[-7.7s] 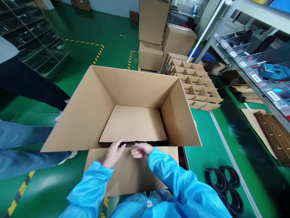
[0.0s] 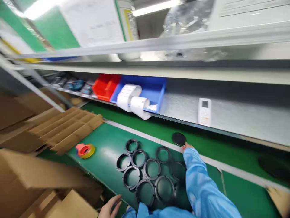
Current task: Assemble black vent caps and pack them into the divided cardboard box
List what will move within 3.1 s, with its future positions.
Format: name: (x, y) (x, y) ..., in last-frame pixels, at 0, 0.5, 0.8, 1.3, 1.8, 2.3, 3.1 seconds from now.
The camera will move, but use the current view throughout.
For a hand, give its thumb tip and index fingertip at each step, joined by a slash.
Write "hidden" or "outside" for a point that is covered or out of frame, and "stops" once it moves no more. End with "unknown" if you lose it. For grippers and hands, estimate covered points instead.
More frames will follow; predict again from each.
black louvered vent cap: (167, 149) (151, 160) (139, 168) (126, 191) (123, 204) (120, 208) (118, 200)
left hand: (122, 202)/(124, 197) (136, 182)/(137, 178) (132, 161)/(143, 156) (117, 175)/(134, 167) (112, 196)/(132, 173) (108, 193)/(130, 175) (110, 182)/(129, 177)

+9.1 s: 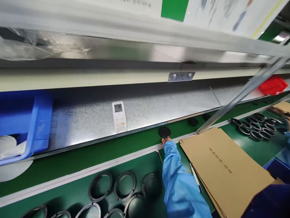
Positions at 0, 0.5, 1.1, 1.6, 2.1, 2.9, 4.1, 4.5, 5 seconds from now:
black louvered vent cap: hidden (146, 136) outside outside hidden hidden outside outside outside

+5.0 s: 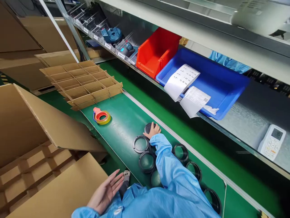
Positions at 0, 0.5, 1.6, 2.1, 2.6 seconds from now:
black louvered vent cap: (150, 128) (151, 124) (164, 164) (197, 190) (154, 191)
black plastic ring: (150, 130) (151, 126) (163, 166) (197, 192) (154, 193)
left hand: (117, 176)/(119, 171) (114, 172)/(118, 168) (162, 166)/(157, 148) (202, 198)/(188, 168) outside/(151, 176)
right hand: (144, 133)/(153, 122) (145, 126)/(151, 120) (173, 156)/(169, 151) (211, 177)/(200, 168) (155, 190)/(155, 175)

